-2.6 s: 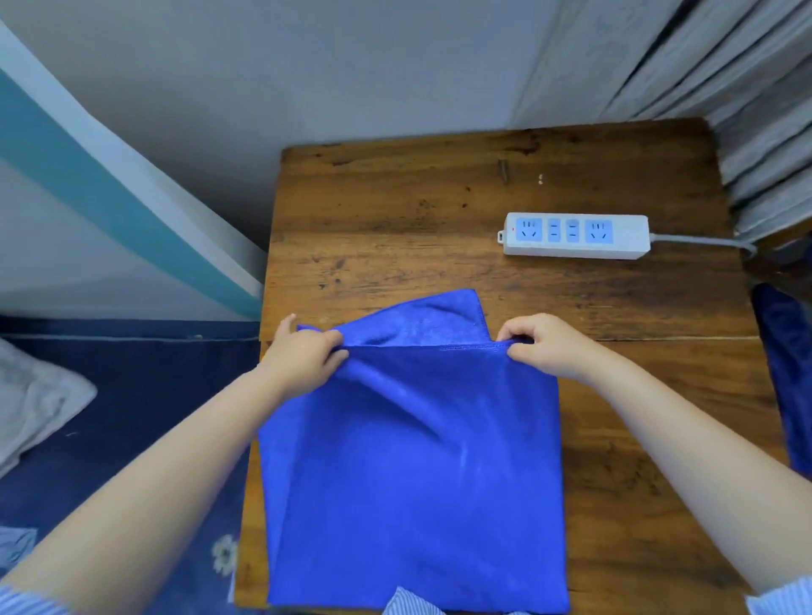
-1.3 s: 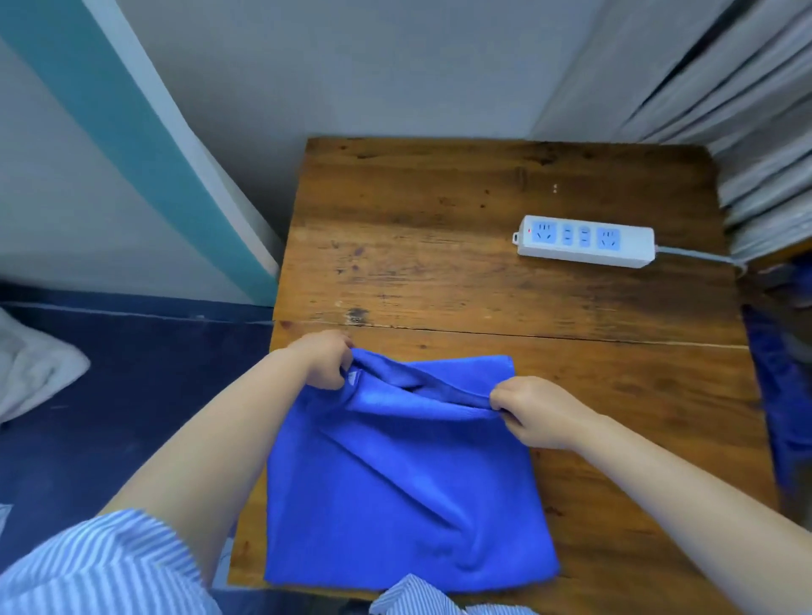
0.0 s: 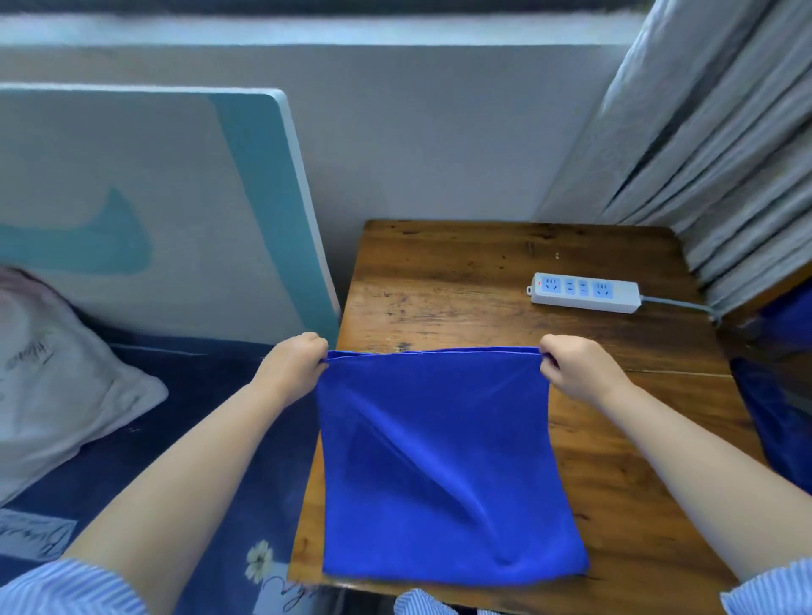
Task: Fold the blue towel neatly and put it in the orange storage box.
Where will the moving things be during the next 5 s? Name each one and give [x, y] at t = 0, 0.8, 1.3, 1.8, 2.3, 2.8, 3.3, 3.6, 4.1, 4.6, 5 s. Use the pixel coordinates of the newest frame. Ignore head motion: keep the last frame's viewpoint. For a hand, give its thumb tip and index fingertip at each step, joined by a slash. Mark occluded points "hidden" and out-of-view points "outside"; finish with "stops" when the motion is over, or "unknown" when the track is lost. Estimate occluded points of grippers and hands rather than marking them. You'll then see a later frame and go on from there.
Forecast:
blue towel: [444, 467] [529, 276] [492, 325] [506, 322] [492, 401] [492, 283] [462, 395] [455, 433] [441, 490] [439, 474] [446, 448]
left hand: [323, 356]/[317, 357] [314, 164]/[313, 161] [269, 126]/[273, 122] [316, 221]/[281, 209] [341, 269]/[325, 255] [295, 162]/[290, 162] [324, 424]/[340, 412] [331, 502]/[344, 494] [303, 569]/[304, 555] [324, 473]/[308, 464] [342, 384]/[342, 390]
right hand: [538, 357]/[538, 360] outside outside outside [754, 312]/[716, 310] [755, 198]/[734, 209] [610, 499]/[603, 502] outside/[594, 596] outside [565, 491]/[563, 491] [562, 409]/[552, 406]

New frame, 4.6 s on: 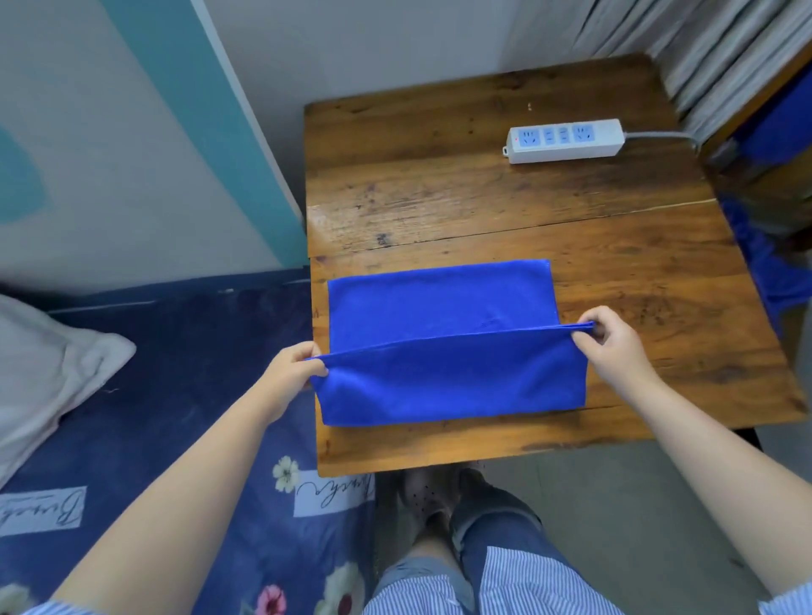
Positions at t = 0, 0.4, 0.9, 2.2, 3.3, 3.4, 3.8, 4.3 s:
blue towel: [448, 349] [449, 326] [448, 328] [442, 318] [442, 322] [446, 316] [452, 293] [393, 305]
left hand: [331, 372]/[311, 366] [326, 285]/[328, 289] [330, 276]/[326, 279] [419, 348]/[401, 327] [451, 310]/[437, 275] [451, 306]/[438, 271] [457, 284]/[441, 253] [355, 347]/[352, 346]
right hand: [574, 335]/[576, 333] [561, 260]/[551, 260] [543, 253]/[546, 251] [450, 357]/[457, 343] [528, 319]/[538, 316] [530, 310]/[538, 314] [535, 259]/[541, 255] [391, 300]/[391, 295]

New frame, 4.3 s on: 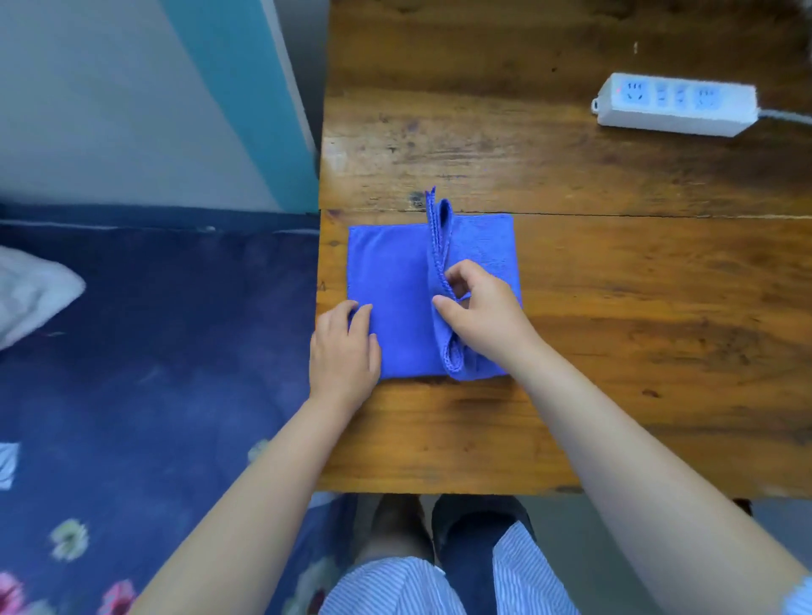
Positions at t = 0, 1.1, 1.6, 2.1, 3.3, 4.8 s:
blue towel: [434, 299] [420, 294] [420, 294] [420, 294] [433, 281] hidden
left hand: [371, 340]/[364, 333] [337, 341]/[337, 323] [418, 343]/[399, 294] [408, 379]/[404, 345] [360, 361]/[374, 330] unknown
right hand: [434, 293]/[435, 285] [422, 283]/[429, 253] [434, 310]/[440, 284] [494, 376]/[465, 351] [517, 311]/[502, 286] unknown

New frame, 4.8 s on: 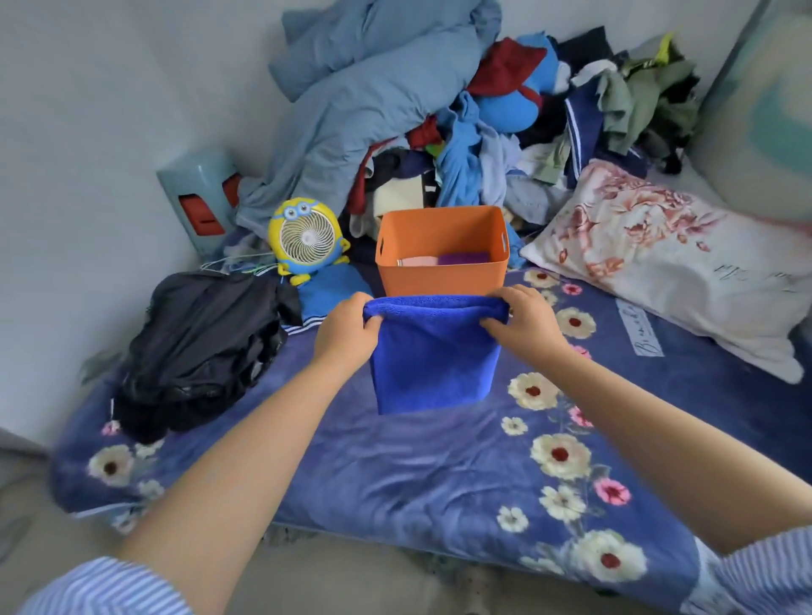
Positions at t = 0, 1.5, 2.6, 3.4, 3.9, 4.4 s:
blue towel: [435, 351] [420, 259] [416, 277] [423, 274] stops
left hand: [374, 309]/[370, 304] [400, 234]/[396, 237] [415, 275]/[407, 264] [412, 268]/[409, 263] [420, 208]/[416, 212] [439, 178]/[436, 179]
right hand: [486, 317]/[486, 295] [442, 240]/[441, 235] [427, 273]/[429, 263] [431, 271]/[430, 264] [457, 212]/[455, 221] [493, 182]/[494, 189]

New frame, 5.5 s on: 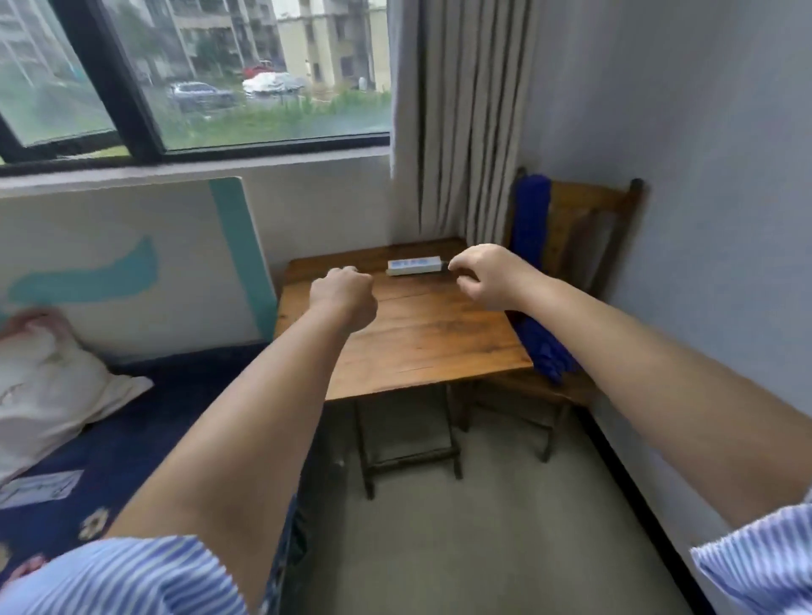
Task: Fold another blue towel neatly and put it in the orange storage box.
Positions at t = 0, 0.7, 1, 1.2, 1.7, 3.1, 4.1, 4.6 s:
blue towel with tag: [529, 221] [529, 221] [529, 221] [529, 221] [529, 221] [515, 199] [349, 228] [347, 305]
left hand: [364, 291]/[363, 288] [503, 206]/[498, 212] [513, 177]/[509, 183] [519, 181]/[516, 186] [519, 188]/[513, 194] [496, 185]/[499, 188] [300, 199]/[308, 198] [315, 318]/[314, 318]
right hand: [457, 274]/[445, 258] [616, 208]/[606, 204] [609, 179]/[605, 180] [592, 180]/[589, 182] [553, 178]/[552, 182] [536, 179]/[534, 181] [377, 182]/[374, 183] [380, 296]/[380, 301]

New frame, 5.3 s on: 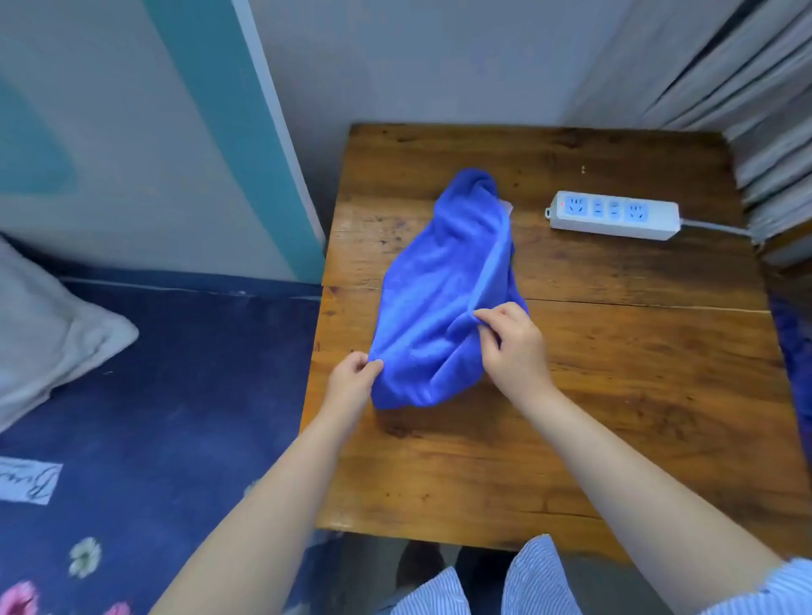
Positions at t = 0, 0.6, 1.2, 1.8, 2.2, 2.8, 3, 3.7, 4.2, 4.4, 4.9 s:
blue towel with tag: [447, 294] [418, 331] [413, 330] [432, 363] [431, 362] [430, 356] [430, 356] [450, 366] [511, 0] [504, 81] [460, 341]
left hand: [379, 366]/[373, 378] [332, 412]/[328, 427] [311, 411]/[317, 418] [357, 429]/[358, 434] [341, 430]/[343, 438] [339, 419]/[342, 415] [329, 434]/[340, 432] [344, 365]/[346, 365] outside [282, 59]/[274, 89] [326, 408]/[328, 416]
right hand: [483, 323]/[472, 321] [443, 447]/[415, 429] [436, 375]/[438, 389] [499, 452]/[509, 461] [448, 467]/[438, 468] [425, 432]/[443, 430] [427, 427]/[429, 430] [591, 355]/[584, 365] outside [776, 21]/[742, 39] [593, 419]/[588, 419]

